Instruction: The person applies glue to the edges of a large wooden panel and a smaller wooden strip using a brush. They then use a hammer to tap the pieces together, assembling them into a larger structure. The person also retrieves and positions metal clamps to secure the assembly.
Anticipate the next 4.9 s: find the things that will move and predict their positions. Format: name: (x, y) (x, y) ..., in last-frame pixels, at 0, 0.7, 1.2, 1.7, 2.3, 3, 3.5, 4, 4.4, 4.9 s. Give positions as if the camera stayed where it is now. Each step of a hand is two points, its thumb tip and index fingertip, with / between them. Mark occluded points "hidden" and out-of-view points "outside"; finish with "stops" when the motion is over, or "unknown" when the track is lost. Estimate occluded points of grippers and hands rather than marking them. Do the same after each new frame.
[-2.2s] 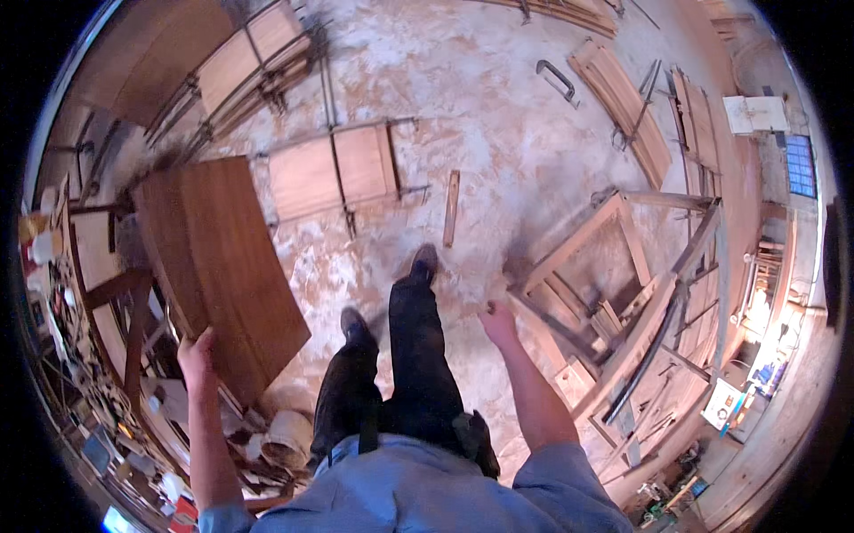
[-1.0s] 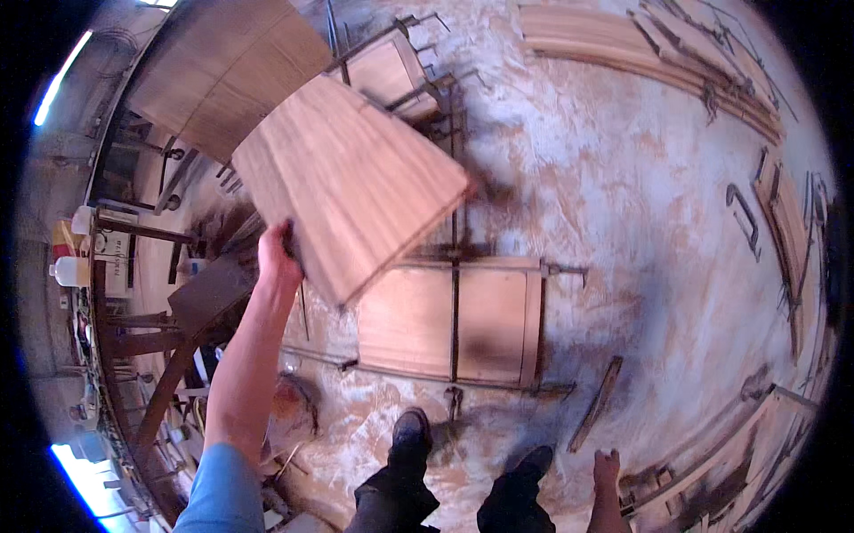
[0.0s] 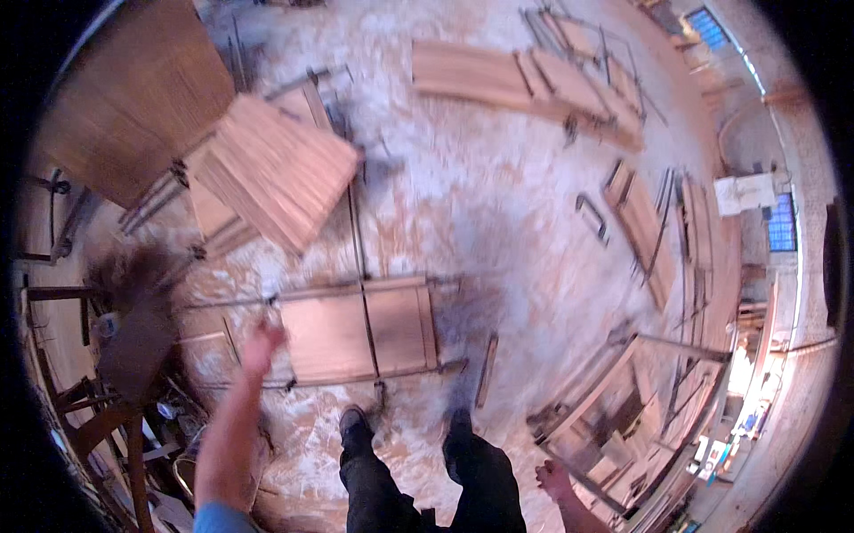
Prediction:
left hand: (277, 329)/(272, 314) (335, 375)/(318, 373) (362, 168)/(359, 180) (233, 70)/(229, 102) outside unknown
right hand: (536, 470)/(543, 463) (610, 200)/(614, 214) outside outside unknown

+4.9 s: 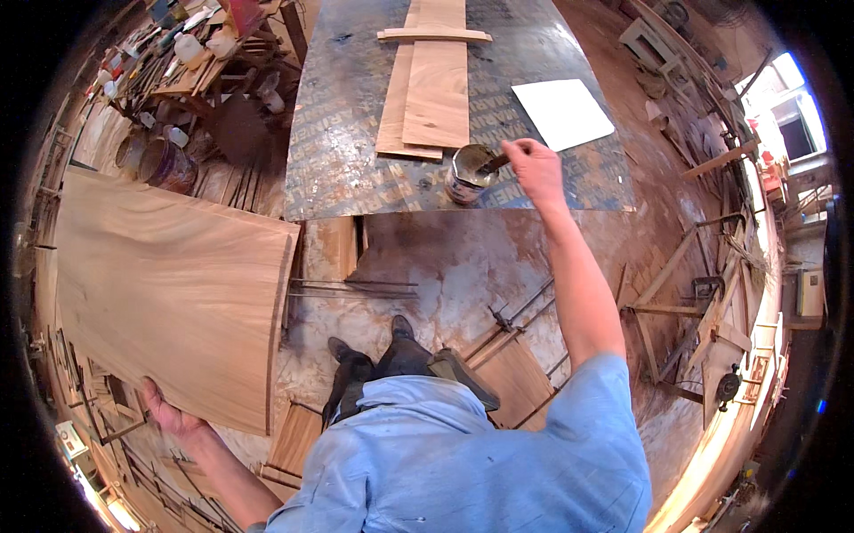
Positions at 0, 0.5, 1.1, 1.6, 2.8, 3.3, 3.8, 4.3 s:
light wooden panel with groove and knots: (173, 296) (192, 283) (202, 267) (202, 271) (203, 280) (195, 252) (195, 258) (170, 266)
dark-handled glue brush: (496, 163) (507, 153) (404, 183) (406, 215) (389, 275) (325, 360) (322, 360) (320, 342)
left hand: (146, 376)/(153, 353) (154, 366)/(160, 342) (155, 356)/(161, 330) (158, 360)/(163, 335) (161, 352)/(166, 330) (150, 303)/(156, 289) (157, 307)/(164, 292) (152, 308)/(161, 299)
right hand: (506, 143)/(510, 149) (539, 139)/(535, 151) (438, 161)/(433, 159) (432, 192)/(427, 190) (439, 251)/(425, 246) (364, 343)/(354, 328) (353, 344)/(347, 332) (363, 321)/(358, 313)

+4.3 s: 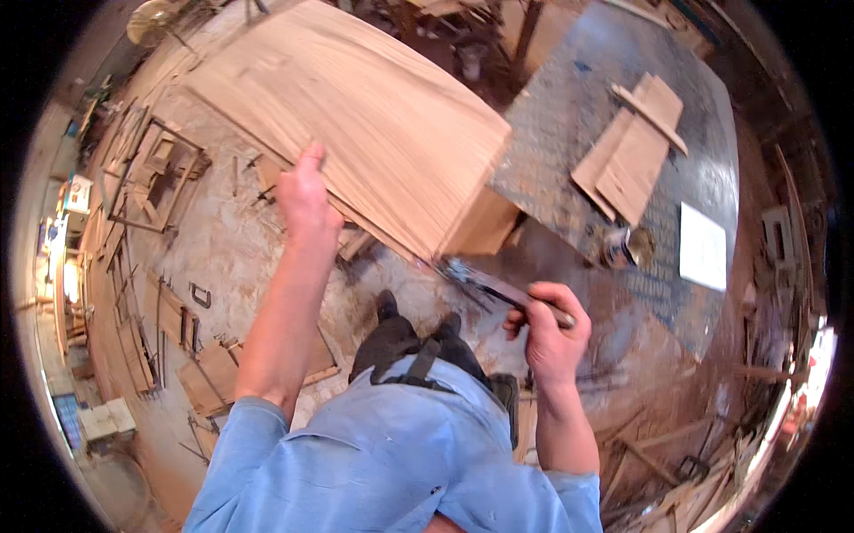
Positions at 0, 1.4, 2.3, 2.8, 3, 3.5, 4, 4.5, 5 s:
light wooden panel with groove and knots: (358, 123) (406, 204) (382, 210) (390, 230) (393, 234) (401, 236) (407, 236) (407, 238) (401, 244)
dark-handled glue brush: (504, 292) (450, 163) (536, 107) (523, 118) (525, 126) (542, 134) (546, 139) (540, 154) (521, 159)
left hand: (317, 140)/(325, 141) (363, 240)/(362, 226) (309, 275)/(308, 261) (304, 292)/(301, 282) (306, 292)/(304, 282) (311, 297)/(304, 288) (313, 300)/(305, 292) (314, 301)/(312, 292) (319, 299)/(319, 290)
right hand: (530, 300)/(530, 292) (455, 170)/(457, 161) (557, 107)/(551, 105) (535, 112)/(532, 112) (535, 124)/(534, 121) (552, 135)/(548, 131) (564, 139)/(556, 137) (561, 146)/(551, 150) (514, 169)/(530, 154)

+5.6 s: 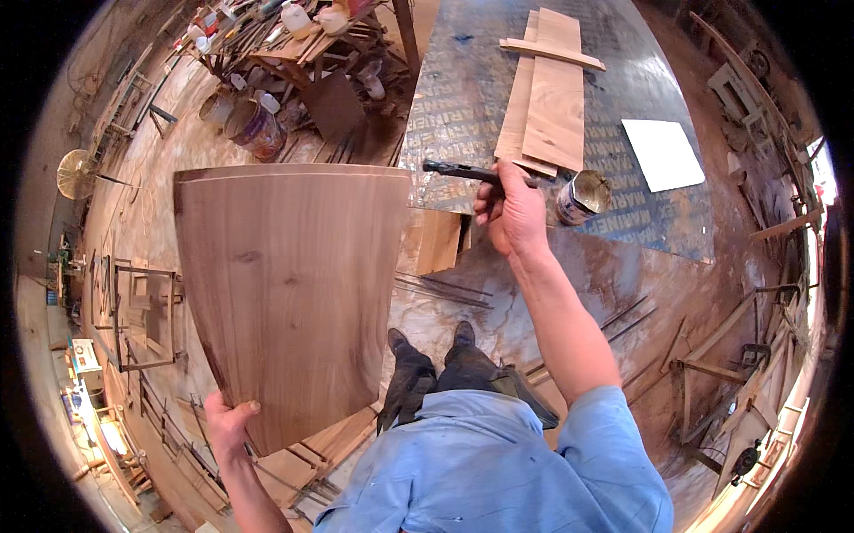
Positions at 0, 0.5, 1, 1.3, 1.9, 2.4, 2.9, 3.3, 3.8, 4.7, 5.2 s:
light wooden panel with groove and knots: (291, 293) (288, 292) (281, 287) (280, 291) (288, 293) (309, 318) (308, 331) (302, 330) (283, 313) (258, 319) (234, 332)
dark-handled glue brush: (478, 175) (448, 166) (446, 172) (444, 172) (433, 179) (464, 180) (413, 199) (421, 195) (458, 250) (447, 263) (305, 339)
left hand: (256, 406)/(252, 386) (252, 408)/(249, 386) (248, 403)/(249, 383) (249, 403)/(248, 383) (253, 404)/(250, 394) (219, 398)/(222, 377) (214, 402)/(217, 386) (217, 404)/(217, 388) (214, 388)/(216, 370) (227, 374)/(222, 358) (243, 361)/(237, 350)
right hand: (505, 160)/(496, 170) (466, 153)/(459, 165) (460, 163)/(455, 170) (447, 162)/(443, 172) (429, 172)/(430, 176) (472, 165)/(469, 170) (416, 193)/(415, 198) (422, 193)/(420, 194) (475, 224)/(468, 229) (463, 247)/(452, 252) (301, 311)/(305, 320)

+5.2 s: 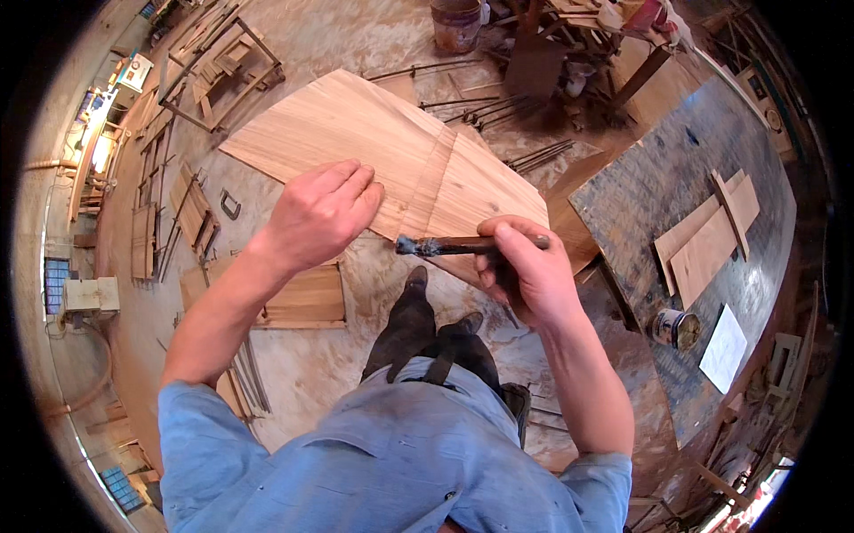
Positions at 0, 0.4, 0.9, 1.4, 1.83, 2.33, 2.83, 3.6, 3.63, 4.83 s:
light wooden panel with groove and knots: (387, 167) (384, 168) (375, 172) (373, 177) (370, 178) (379, 195) (415, 201) (418, 215) (418, 215) (414, 199)
dark-handled glue brush: (470, 245) (476, 249) (462, 234) (476, 268) (462, 250) (499, 232) (528, 142) (511, 158) (511, 158) (514, 168)
left hand: (365, 201)/(372, 185) (369, 204)/(373, 187) (363, 209)/(369, 192) (352, 210)/(360, 192) (354, 214)/(361, 195) (351, 217)/(358, 200) (341, 223)/(344, 217) (349, 238)/(351, 233) (348, 237)/(351, 233) (355, 228)/(360, 222)
right hand: (499, 222)/(484, 229) (484, 240)/(478, 247) (471, 237)/(463, 229) (482, 262)/(479, 262) (461, 262)/(464, 255) (514, 225)/(506, 221) (547, 126)/(538, 136) (509, 147)/(512, 152) (508, 149)/(510, 151) (510, 178)/(510, 164)

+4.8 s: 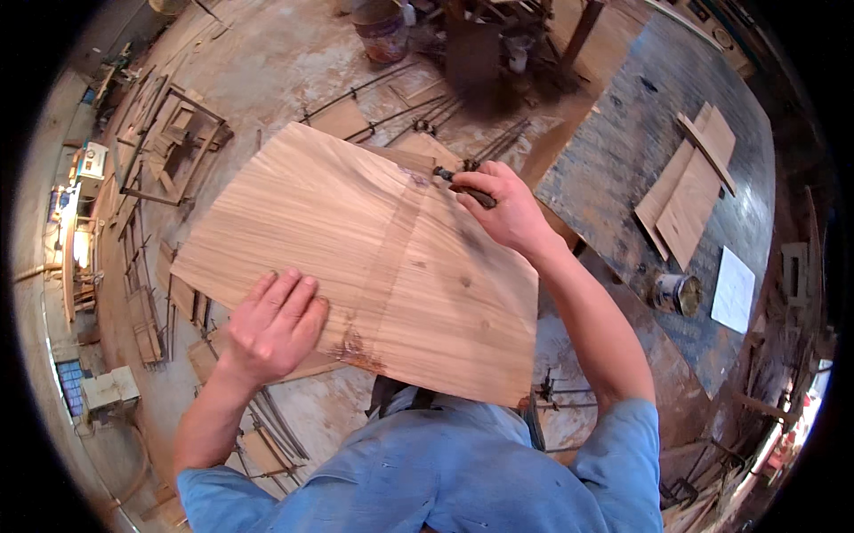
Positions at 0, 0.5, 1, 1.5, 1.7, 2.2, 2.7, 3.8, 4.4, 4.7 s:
light wooden panel with groove and knots: (363, 260) (354, 259) (380, 258) (378, 264) (374, 265) (371, 264) (369, 272) (308, 288) (261, 341) (247, 359)
dark-handled glue brush: (464, 187) (437, 149) (375, 95) (380, 105) (370, 108) (300, 127) (253, 260) (702, 304) (659, 297) (647, 314)
left hand: (315, 306)/(317, 300) (335, 309)/(336, 302) (379, 327)/(379, 313) (375, 327)/(373, 312) (374, 327)/(372, 311) (373, 326)/(372, 308) (379, 322)/(373, 308) (247, 339)/(246, 321) (252, 384)/(245, 381) (242, 399)/(242, 401)
right hand: (463, 199)/(459, 183) (444, 157)/(443, 140) (385, 109)/(385, 91) (391, 118)/(390, 103) (391, 109)/(389, 93) (346, 130)/(346, 113) (287, 267)/(265, 241) (718, 307)/(709, 312) (703, 247)/(693, 257) (488, 169)/(489, 176)

